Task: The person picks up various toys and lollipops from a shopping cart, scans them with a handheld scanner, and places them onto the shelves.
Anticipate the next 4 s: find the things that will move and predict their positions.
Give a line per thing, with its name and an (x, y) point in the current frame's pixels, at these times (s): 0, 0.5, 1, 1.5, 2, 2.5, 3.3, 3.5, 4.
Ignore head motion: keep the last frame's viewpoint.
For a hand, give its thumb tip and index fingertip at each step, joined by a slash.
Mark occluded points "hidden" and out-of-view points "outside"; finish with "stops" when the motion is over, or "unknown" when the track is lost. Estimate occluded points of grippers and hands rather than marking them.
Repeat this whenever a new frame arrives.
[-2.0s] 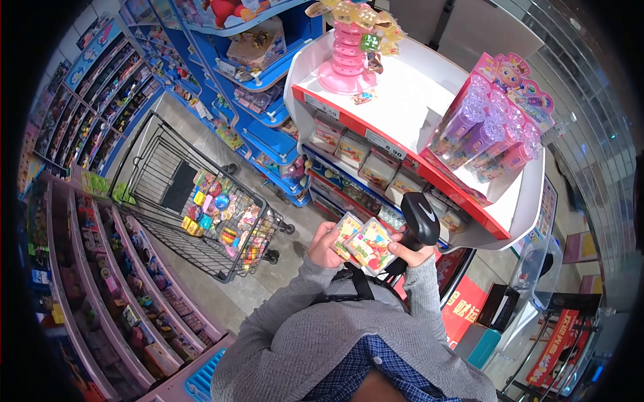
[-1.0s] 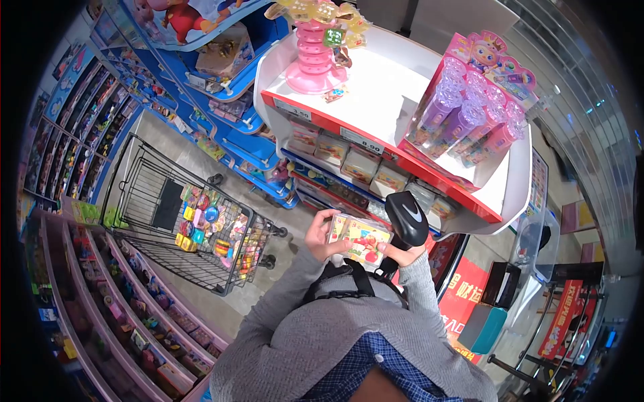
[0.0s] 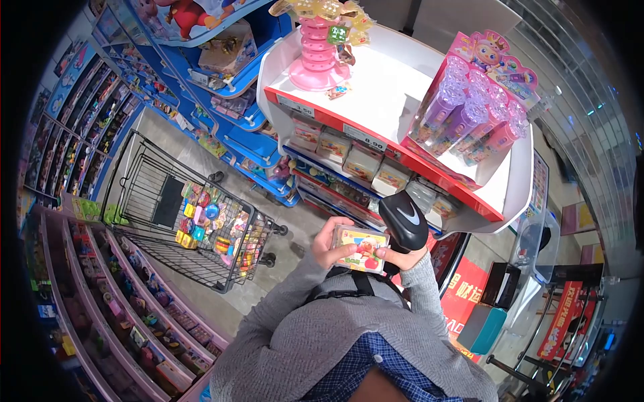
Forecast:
black handheld barcode scanner: (404, 221) (400, 238) (380, 262) (394, 272) (398, 272) (397, 268) (396, 268) (396, 267) hidden
stack of clear boxes with yellow labels: (361, 249) (361, 260) (314, 221) (393, 183) stops
left hand: (353, 247)/(350, 222) (362, 267)/(362, 237) (317, 226)/(305, 210) (389, 196)/(385, 176) (385, 193)/(396, 176) (386, 189)/(394, 173) (392, 193)/(406, 182) (392, 191)/(404, 183) (392, 195)/(399, 183)
right hand: (378, 254)/(387, 224) (377, 273)/(385, 239) (375, 284)/(379, 262) (381, 293)/(389, 272) (386, 294)/(395, 277) (385, 292)/(395, 271) stops

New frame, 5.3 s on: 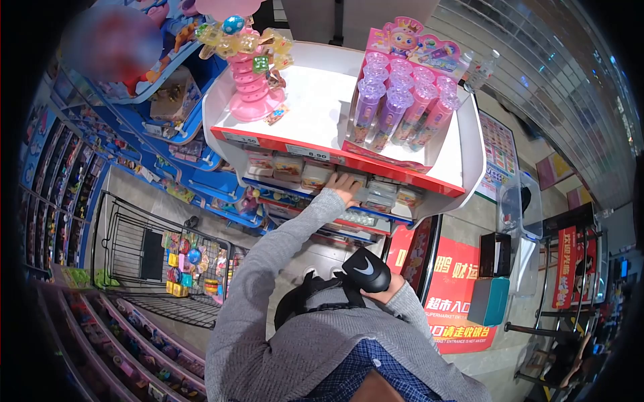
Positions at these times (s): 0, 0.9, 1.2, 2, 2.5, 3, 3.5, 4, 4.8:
black handheld barcode scanner: hidden (369, 269) (370, 269) (372, 267) (363, 257) (325, 256) (235, 260) (235, 265) (235, 269)
left hand: (355, 204)/(357, 184) (352, 199)/(352, 184) (351, 198)/(355, 184) (338, 220)/(345, 203) (279, 319)/(278, 318) (271, 297)/(269, 295) (207, 271)/(207, 270) (231, 288)/(231, 290) (229, 287)/(229, 288)

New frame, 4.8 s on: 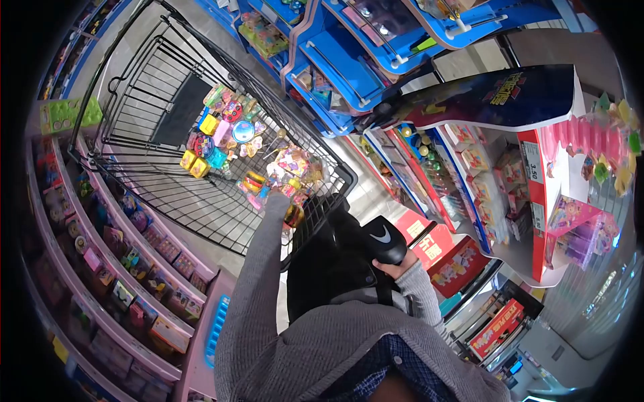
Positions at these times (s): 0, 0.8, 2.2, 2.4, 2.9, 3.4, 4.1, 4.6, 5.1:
black handheld barcode scanner: (384, 241) (437, 244) (458, 258) (453, 258) (405, 254) (370, 246) (364, 223) (326, 177) (322, 170)
pink cartoon toy packet: (285, 193) (268, 203) (384, 227) (353, 227) (283, 207) (256, 192) (243, 177) stops
left hand: (285, 198)/(282, 197) (237, 193)/(241, 189) (305, 196)/(305, 184) (299, 206)/(289, 193) (253, 194)/(255, 191) (243, 188)/(240, 191) (253, 145)/(238, 137) (254, 112)/(250, 105) (273, 145)/(266, 137)
right hand: (375, 264)/(382, 244) (427, 268)/(429, 251) (448, 281)/(453, 261) (444, 282)/(450, 261) (400, 280)/(406, 255) (363, 273)/(370, 248) (349, 243)/(362, 223) (336, 174)/(338, 162) (334, 171)/(334, 157)

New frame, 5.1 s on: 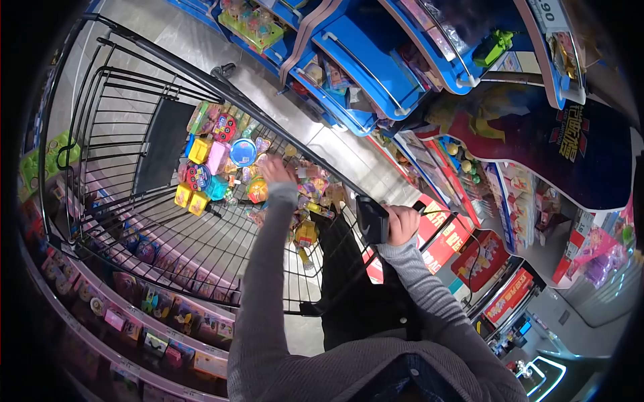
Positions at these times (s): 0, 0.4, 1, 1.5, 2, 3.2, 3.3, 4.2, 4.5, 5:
black handheld barcode scanner: (371, 220) (366, 219) (364, 218) (363, 217) (364, 217) (366, 208) (363, 205) (297, 139) (259, 131) (202, 88)
black wire shopping cart: (201, 171) (201, 175) (198, 178) (198, 180) (196, 182) (195, 188) (191, 186) (145, 170) (127, 174) (100, 141)
pink cartoon toy packet: (310, 181) (310, 181) (310, 181) (300, 183) (301, 183) (341, 287) (350, 276) (298, 210) (279, 214) (228, 184)
left hand: (289, 167)/(278, 158) (323, 212)/(316, 202) (303, 201)/(278, 202) (305, 191)/(276, 192) (302, 184)/(282, 185) (330, 288)/(338, 274) (336, 281)/(342, 268) (286, 226)/(284, 213) (266, 229)/(266, 216) (212, 198)/(210, 183)
right hand: (384, 218)/(385, 204) (379, 219)/(381, 207) (378, 220)/(379, 207) (376, 220)/(380, 207) (380, 219)/(379, 206) (381, 221)/(384, 199) (379, 217)/(383, 196) (322, 146)/(312, 125) (289, 143)/(275, 116) (231, 99)/(215, 70)

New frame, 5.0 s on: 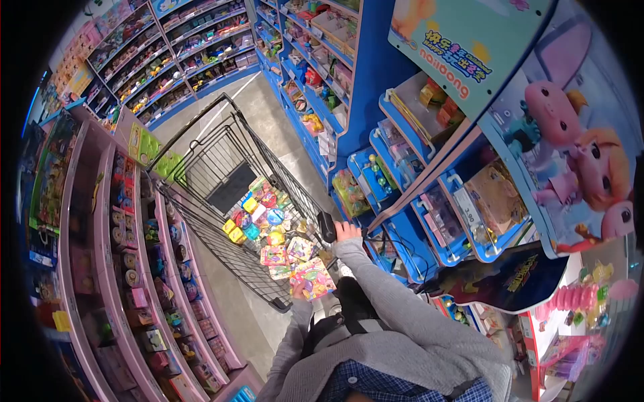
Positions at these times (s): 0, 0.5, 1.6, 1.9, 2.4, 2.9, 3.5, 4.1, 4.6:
black handheld barcode scanner: (326, 226) (302, 182) (270, 110) (266, 99) (266, 88) (269, 82) (275, 62) (291, 41) (274, 42)
black wire shopping cart: (247, 206) (234, 170) (225, 105) (225, 94) (231, 80) (238, 72) (232, 72) stops
pink cartoon toy packet: (311, 279) (289, 236) (254, 148) (249, 131) (249, 118) (250, 117) (247, 96) (263, 40) (264, 43)
left hand: (301, 281)/(304, 274) (277, 236)/(279, 231) (244, 144)/(249, 144) (241, 126)/(245, 127) (241, 115)/(243, 115) (242, 113)/(245, 114) (242, 89)/(249, 92) (264, 37)/(277, 37) (267, 40)/(278, 39)
right hand: (337, 239)/(336, 222) (313, 187)/(311, 180) (277, 112)/(277, 107) (273, 103)/(273, 97) (271, 92)/(273, 87) (273, 87)/(276, 82) (275, 66)/(283, 66) (281, 45)/(286, 45) (266, 44)/(270, 48)

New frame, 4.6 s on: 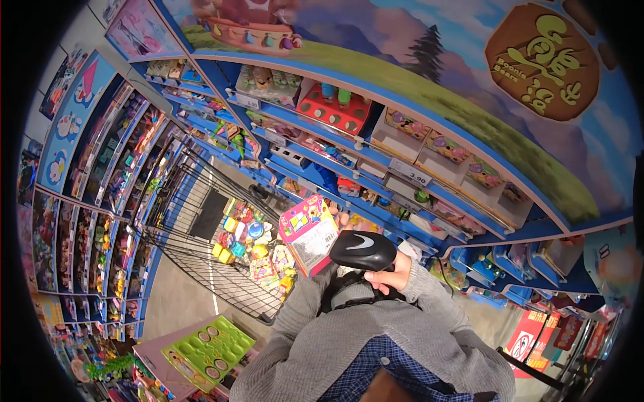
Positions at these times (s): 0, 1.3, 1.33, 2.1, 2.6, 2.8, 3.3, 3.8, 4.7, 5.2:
black handheld barcode scanner: (363, 250) (446, 254) (446, 254) (440, 252) (428, 241) (418, 237) (391, 230) (353, 225) (382, 245) (397, 255)
pink cartoon toy packet: (311, 234) (403, 131) (405, 131) (405, 135) (402, 127) stops
pink cartoon toy packet: (261, 268) (261, 268) (261, 268) (261, 268) (261, 268) (261, 268) (261, 268) (261, 268) (240, 259) (239, 216)
left hand: (311, 223)/(335, 212) (388, 122)/(392, 102) (389, 122)/(392, 103) (393, 126)/(398, 108) (375, 177)/(377, 161) (329, 222)/(319, 210) (312, 259)/(304, 254) (271, 265)/(263, 269) (261, 271)/(253, 277) (262, 239)/(259, 242)
right hand: (367, 275)/(369, 269) (438, 278)/(433, 269) (437, 278)/(433, 269) (433, 275)/(429, 266) (424, 265)/(418, 256) (417, 261)/(408, 247) (397, 251)/(390, 246) (355, 246)/(353, 240) unknown

